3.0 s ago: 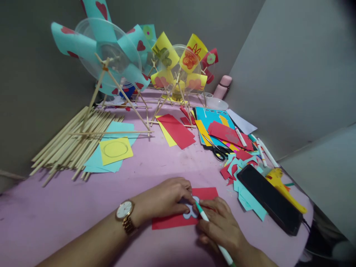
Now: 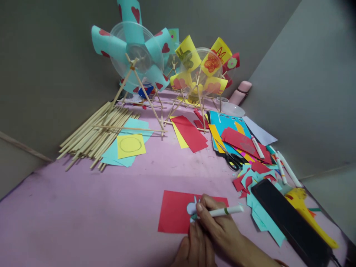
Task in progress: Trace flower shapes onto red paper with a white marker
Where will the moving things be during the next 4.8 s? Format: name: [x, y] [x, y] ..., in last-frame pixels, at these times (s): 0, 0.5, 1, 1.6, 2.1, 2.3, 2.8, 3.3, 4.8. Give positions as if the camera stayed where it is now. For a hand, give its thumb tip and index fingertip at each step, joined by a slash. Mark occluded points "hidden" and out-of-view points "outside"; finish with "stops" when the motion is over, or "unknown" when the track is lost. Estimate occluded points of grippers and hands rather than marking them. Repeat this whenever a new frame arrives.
white marker with green tip: [219, 212] [219, 211] [240, 202] [244, 199] [235, 196] [227, 203] [236, 197] [240, 197] [244, 200]
white paper flower template: [194, 210] [194, 210] [194, 210] [194, 210] [197, 208] [197, 210] [208, 208] [206, 205] [185, 176]
right hand: [198, 203]/[203, 221] [197, 202]/[204, 219] [221, 183]/[216, 191] [230, 181]/[222, 190] [220, 189]/[219, 189] [213, 209]/[213, 201] [216, 200]/[220, 193] [217, 195]/[221, 186] [219, 185]/[224, 185]

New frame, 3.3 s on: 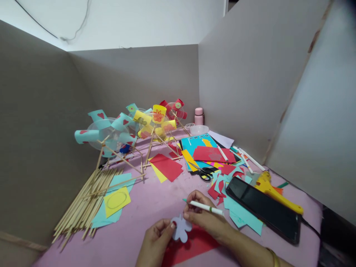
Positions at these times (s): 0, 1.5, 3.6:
white marker with green tip: [204, 207] [211, 208] [215, 206]
white paper flower template: [181, 228] [163, 210] [148, 197]
left hand: [179, 222]/[178, 236] [159, 207]/[159, 218] [161, 229]/[164, 220]
right hand: [185, 214]/[190, 204] [190, 204]/[194, 203] [198, 196]/[200, 207]

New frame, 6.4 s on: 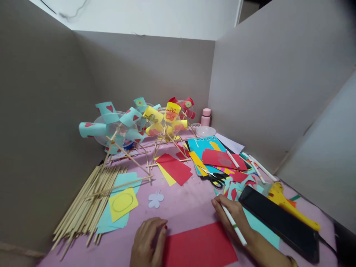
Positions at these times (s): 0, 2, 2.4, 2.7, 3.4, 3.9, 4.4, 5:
white marker with green tip: [231, 219] [230, 231] [239, 220] [239, 217] [232, 216] [231, 214] [233, 219] [228, 216]
red paper rectangle: [197, 247] [194, 244] [197, 228] [196, 231] [194, 229] [196, 224] [198, 224] [192, 224]
left hand: [164, 230]/[166, 223] [164, 230]/[166, 237] [167, 206]/[164, 199] [168, 211]/[165, 202] [165, 206]/[164, 199] [169, 205]/[167, 198] [170, 205]/[168, 199] [165, 208]/[164, 203]
right hand: [213, 200]/[214, 209] [216, 220]/[218, 219] [221, 204]/[226, 205] [220, 202]/[226, 203] [216, 202]/[222, 202] [218, 200]/[224, 201] [221, 201]/[225, 203] [217, 200]/[221, 204]

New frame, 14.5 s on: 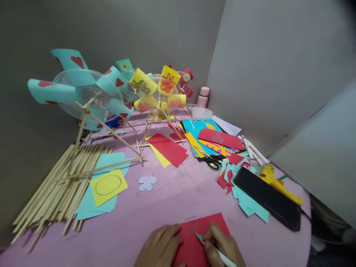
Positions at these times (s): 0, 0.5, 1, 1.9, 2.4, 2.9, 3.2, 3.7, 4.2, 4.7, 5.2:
white marker with green tip: [219, 254] [217, 253] [215, 253] [211, 255] [209, 257] [208, 260] [210, 263] [222, 263] [227, 262] [225, 254] [219, 256]

